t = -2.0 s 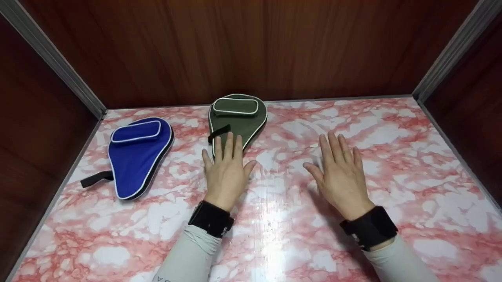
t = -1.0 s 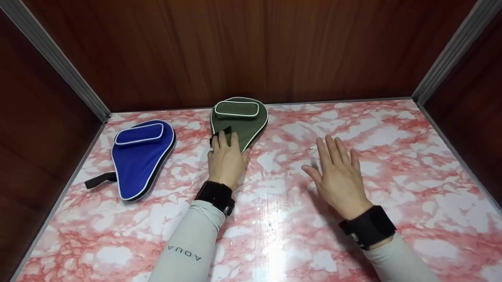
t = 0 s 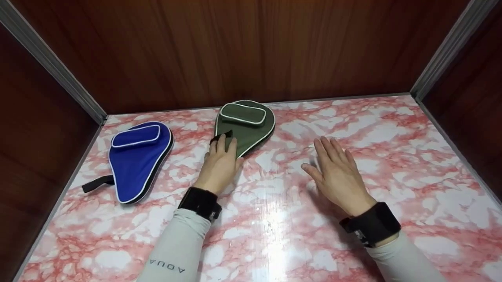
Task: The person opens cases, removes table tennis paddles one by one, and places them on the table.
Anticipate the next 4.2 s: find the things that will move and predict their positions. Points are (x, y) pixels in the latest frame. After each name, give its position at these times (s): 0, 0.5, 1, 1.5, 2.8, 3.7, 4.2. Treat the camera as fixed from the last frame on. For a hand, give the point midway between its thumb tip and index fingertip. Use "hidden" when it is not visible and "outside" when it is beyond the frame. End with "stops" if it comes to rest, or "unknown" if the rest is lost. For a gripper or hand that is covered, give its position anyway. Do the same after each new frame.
green paddle case: (242, 132) (252, 140) (267, 150) (276, 163) (278, 163) (270, 168) (269, 168)
left hand: (243, 145) (247, 155) (255, 168) (261, 179) (263, 159) (284, 162) (285, 170)

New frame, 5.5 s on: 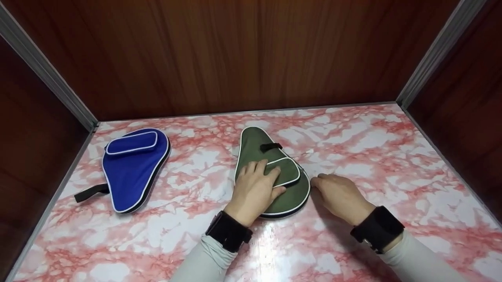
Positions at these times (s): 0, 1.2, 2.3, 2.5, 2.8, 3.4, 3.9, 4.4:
left hand: (286, 175) (286, 176) (286, 175) (284, 175) (286, 179) (288, 194) unknown
right hand: (322, 189) (317, 200) (309, 207) (314, 204) (319, 196) (325, 181) stops

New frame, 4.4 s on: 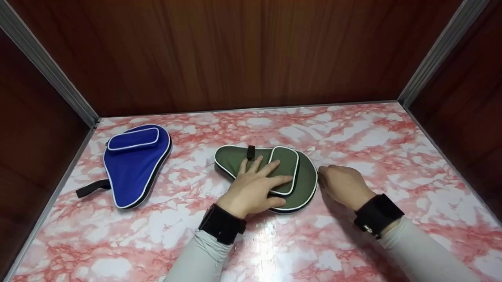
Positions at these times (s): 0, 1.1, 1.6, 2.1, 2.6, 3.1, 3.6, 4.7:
right hand: (325, 178) (320, 191) (317, 198) (318, 198) (330, 183) (332, 175) (331, 181) (325, 194)

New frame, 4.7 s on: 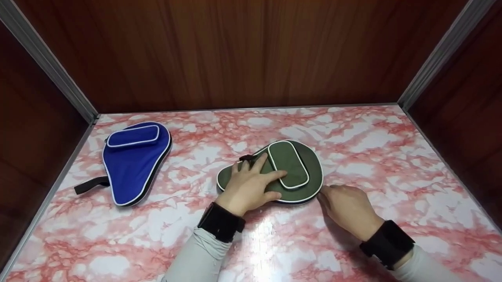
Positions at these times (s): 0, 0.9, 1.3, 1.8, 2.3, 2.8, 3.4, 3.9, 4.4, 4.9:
left hand: (287, 181) (287, 181) (286, 179) (289, 199) (297, 197) (300, 198) (300, 197) (299, 197) (299, 197) (302, 189)
right hand: (325, 195) (319, 203) (324, 195) (334, 173) (323, 162) (325, 170) (320, 184) (311, 193) (310, 202) (313, 196)

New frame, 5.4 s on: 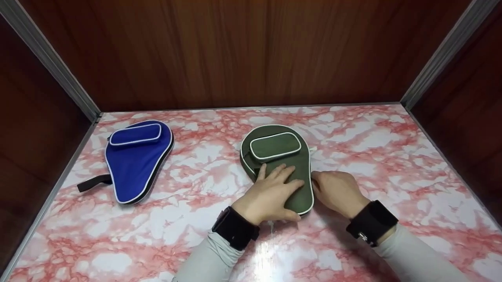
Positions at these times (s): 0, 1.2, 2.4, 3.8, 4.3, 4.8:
left hand: (304, 198) (305, 198) (304, 187) (304, 184) (303, 184) (303, 177)
right hand: (317, 182) (321, 197) (321, 214) (296, 220) (296, 222) (323, 185)

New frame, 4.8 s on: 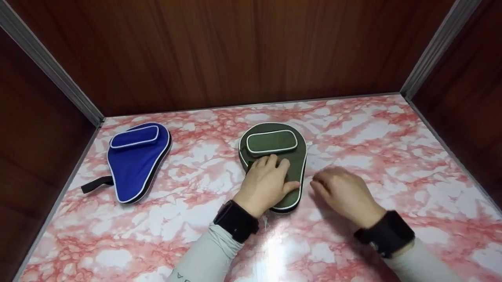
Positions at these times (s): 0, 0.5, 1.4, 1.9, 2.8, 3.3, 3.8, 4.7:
green paddle case: (273, 163) (274, 162) (275, 159) (274, 162) (266, 167) (258, 166) (251, 165) (250, 159)
left hand: (295, 172) (299, 170) (295, 162) (283, 161) (248, 163) (227, 169) (219, 171) (222, 176)
right hand: (315, 179) (311, 167) (308, 170) (308, 169) (308, 170) (307, 170) (306, 170) (308, 161)

